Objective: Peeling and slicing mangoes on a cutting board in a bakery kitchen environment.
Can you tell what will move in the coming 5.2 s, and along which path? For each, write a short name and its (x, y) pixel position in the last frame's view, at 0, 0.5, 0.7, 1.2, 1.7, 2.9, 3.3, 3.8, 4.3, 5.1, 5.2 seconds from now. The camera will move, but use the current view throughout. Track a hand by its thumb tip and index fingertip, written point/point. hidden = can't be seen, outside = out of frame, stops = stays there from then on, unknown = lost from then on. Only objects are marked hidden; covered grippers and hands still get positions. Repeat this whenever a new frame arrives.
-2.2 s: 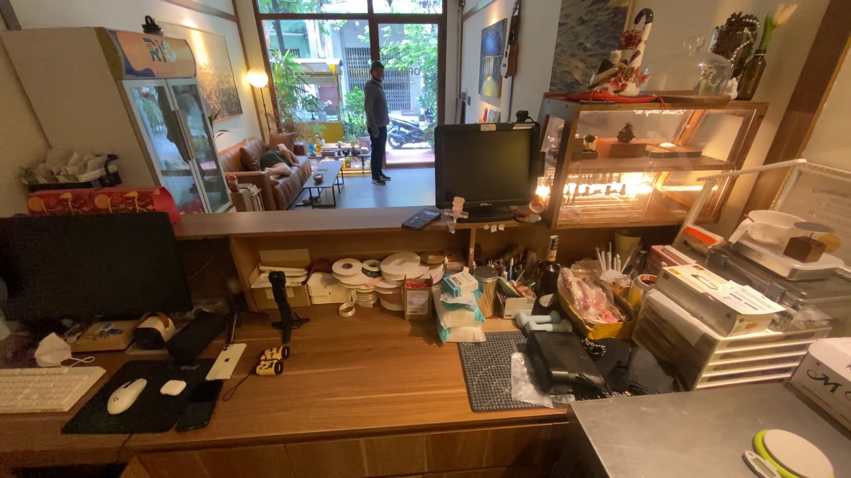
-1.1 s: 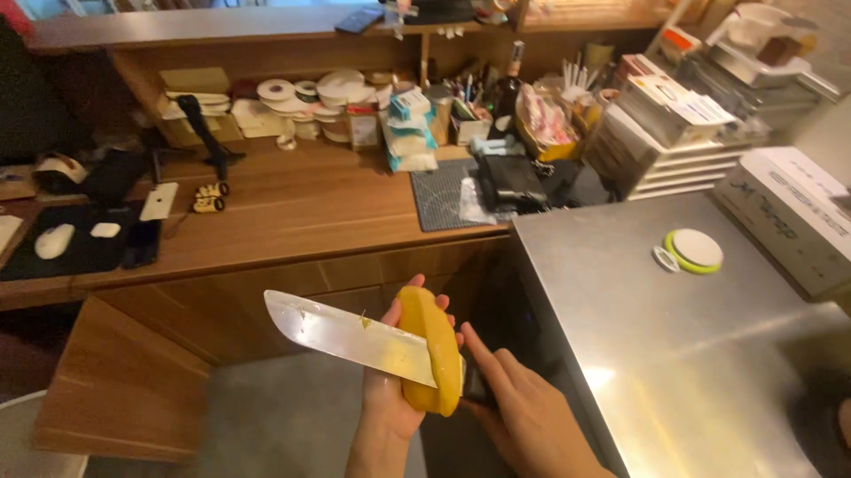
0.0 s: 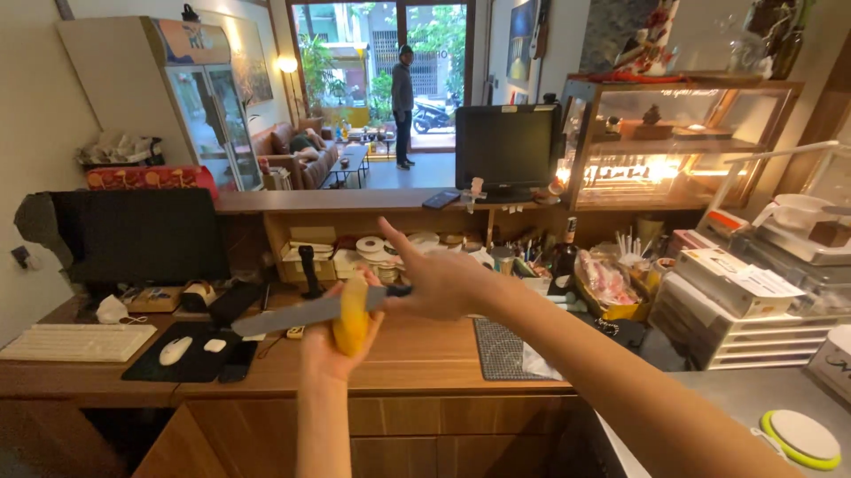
large kitchen knife with black handle: (319, 311) (360, 358) (449, 397) outside outside (692, 466) outside hidden hidden hidden hidden
peeled mango half: (350, 319) (398, 354) (486, 388) outside outside outside hidden hidden hidden outside outside
left hand: (338, 285)/(359, 269) (372, 311)/(394, 292) (461, 338)/(479, 311) outside outside (771, 460)/(825, 469) unknown
right hand: (378, 312)/(388, 212) (433, 383)/(414, 327) (535, 439)/(518, 368) outside outside outside unknown

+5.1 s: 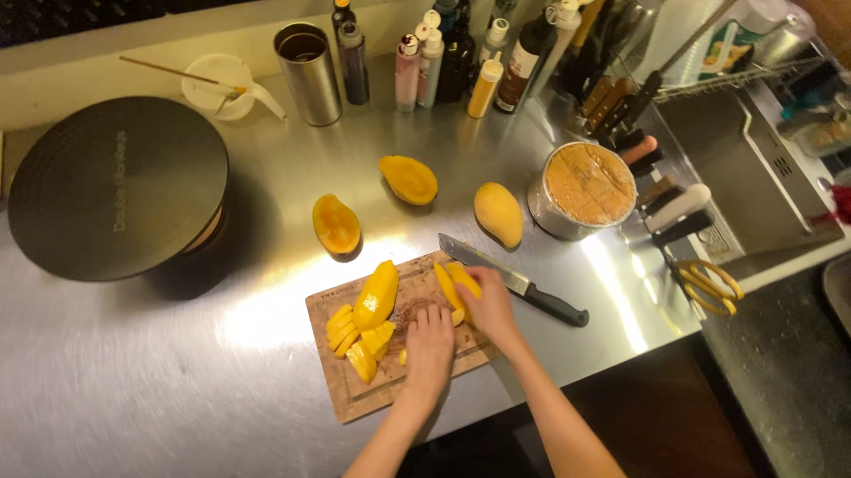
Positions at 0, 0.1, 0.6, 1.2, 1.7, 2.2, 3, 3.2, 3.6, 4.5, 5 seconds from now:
large kitchen knife with black handle: (512, 280) (512, 280) (512, 280) (512, 280) (512, 280) (501, 271) (485, 302) (490, 301) (462, 291) (470, 294) (472, 304)
peeled mango half: (376, 295) (376, 295) (376, 295) (376, 295) (376, 295) (375, 284) (447, 295) stops
bunch of mango peel strips: (453, 289) (448, 282) (493, 317) outside hidden hidden hidden hidden hidden hidden hidden
left hand: (448, 332)/(446, 318) (455, 334)/(446, 323) (485, 325)/(472, 324) outside (553, 441)/(529, 412) (388, 283)/(348, 257) (462, 308)/(443, 284) (462, 308)/(447, 283) (460, 310)/(445, 285) (457, 316)/(442, 295) (456, 318)/(439, 296)
right hand: (467, 284)/(475, 271) (445, 280)/(460, 261) (501, 297)/(486, 301) outside outside (530, 303)/(534, 272) (520, 308)/(529, 312) (525, 309)/(536, 313) (503, 305)/(514, 309) (509, 313)/(520, 316) (509, 321)/(523, 325)

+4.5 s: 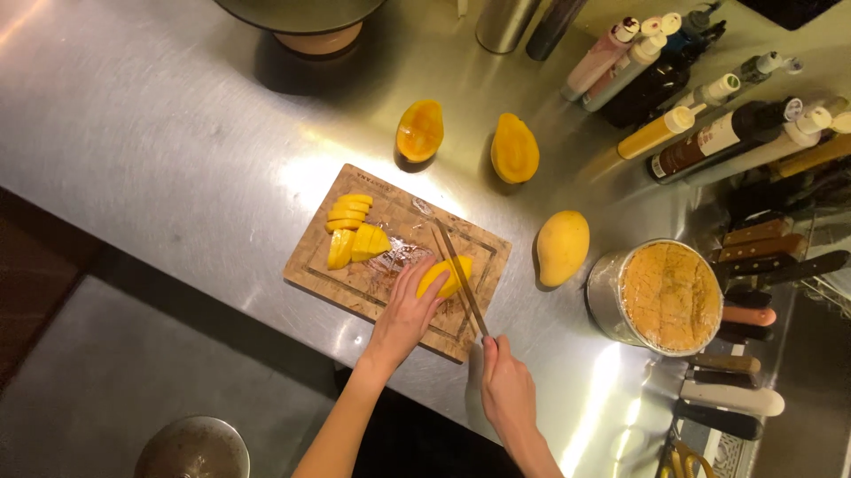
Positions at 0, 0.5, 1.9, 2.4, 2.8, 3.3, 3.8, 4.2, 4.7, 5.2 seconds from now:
large kitchen knife with black handle: (469, 297) (463, 306) (459, 323) (448, 303) (455, 329) (445, 317) (440, 329) (446, 349) (433, 341) (509, 332)
peeled mango half: (445, 278) (444, 277) (439, 280) (436, 281) (436, 281) (437, 280) (436, 281) (439, 279) (444, 277) (423, 272)
left hand: (441, 299)/(445, 269) (439, 299)/(442, 268) (414, 314)/(429, 281) (418, 310)/(424, 282) (404, 312)/(420, 281) (407, 312)/(414, 284) (408, 308)/(412, 284) (405, 305)/(403, 286) (407, 304)/(408, 285) (462, 287)/(477, 270)
right hand: (485, 339)/(491, 352) (479, 346)/(487, 362) (478, 370)/(485, 385) (464, 348)/(473, 356) (472, 380)/(480, 394) (460, 364)/(470, 372) (454, 376)/(465, 390) (460, 392)/(468, 403) (455, 385)/(464, 395) (538, 380)/(517, 399)

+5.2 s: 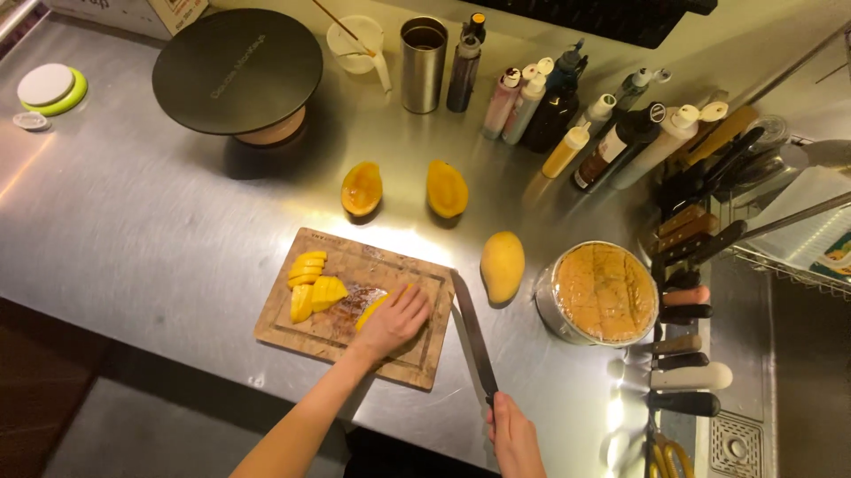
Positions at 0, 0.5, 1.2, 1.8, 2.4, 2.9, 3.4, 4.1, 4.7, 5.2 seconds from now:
large kitchen knife with black handle: (480, 356) (482, 338) (495, 377) (513, 311) (403, 293) (380, 271) (400, 278) (434, 299) (454, 302) (456, 302)
peeled mango half: (379, 312) (345, 277) (327, 278) stops
large unpeeled mango piece: (447, 190) (447, 190) (447, 190) (464, 210) (432, 242) (437, 247) (440, 252) (427, 249) (426, 245) (421, 241)
left hand: (418, 319)/(428, 301) (385, 264)/(385, 246) (401, 199)/(377, 149) (467, 180)/(479, 188) (415, 196)/(448, 203) (416, 203)/(456, 194) (418, 202)/(460, 198) (413, 213)/(455, 214) (410, 206)/(451, 210) (399, 194)/(450, 192)
right hand: (503, 395)/(490, 418) (496, 377)/(478, 391) (475, 412)/(456, 406) (493, 370)/(505, 348) (429, 342)/(456, 282) (403, 326)/(443, 258) (422, 326)/(465, 263) (450, 340)/(489, 279) (469, 340)/(507, 275) (464, 340)/(504, 274)

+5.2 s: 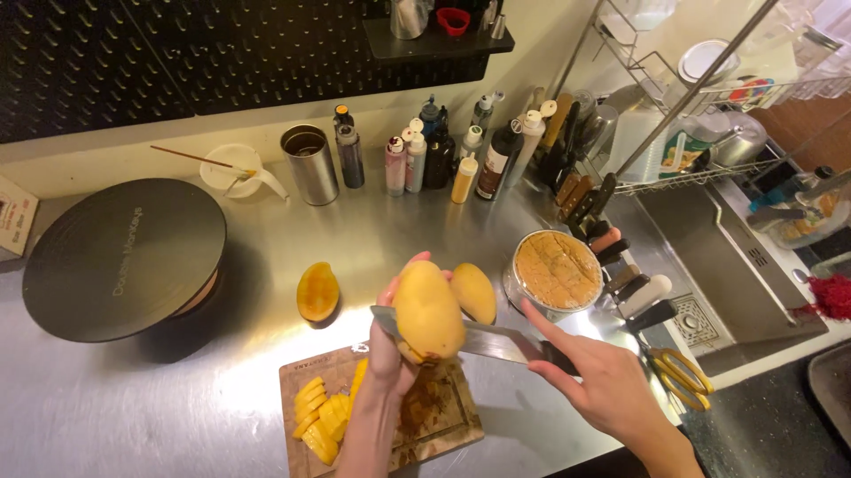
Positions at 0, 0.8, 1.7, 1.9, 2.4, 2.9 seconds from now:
large kitchen knife with black handle: (495, 343) (485, 331) (462, 311) (479, 318) (472, 305) (467, 331)
large unpeeled mango piece: (428, 311) (431, 313) (427, 317) (414, 318) (430, 321) (414, 362)
left hand: (395, 284)/(429, 258) (397, 282)/(433, 256) (390, 284)/(434, 256) (381, 275)/(429, 244) (389, 282)/(432, 254) (359, 389)/(448, 317)
right hand: (519, 368)/(517, 300) (514, 353)/(513, 291) (493, 334)/(486, 274) (498, 343)/(494, 279) (495, 330)/(496, 271) (508, 351)/(515, 289)

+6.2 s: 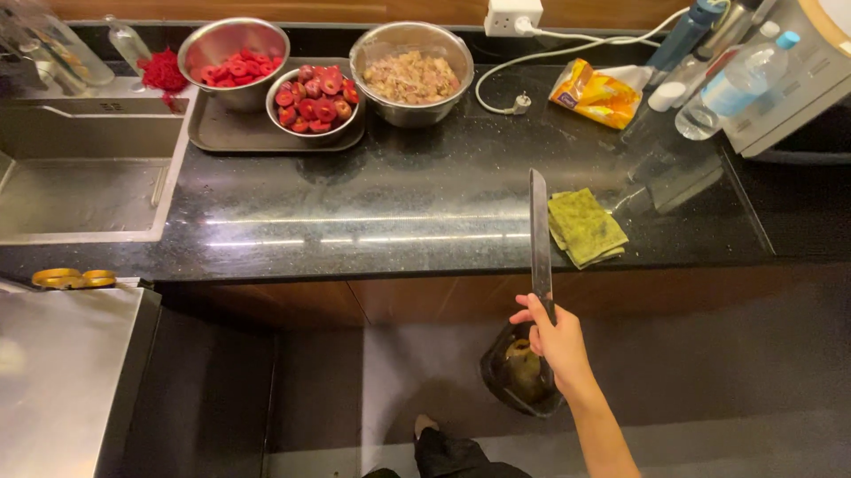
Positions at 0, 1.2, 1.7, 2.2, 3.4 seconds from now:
large kitchen knife with black handle: (543, 272) (616, 333) (671, 402) (417, 285) outside
right hand: (533, 300)/(519, 300) (606, 352)/(589, 351) (656, 413)/(635, 411) (431, 311)/(431, 316) outside

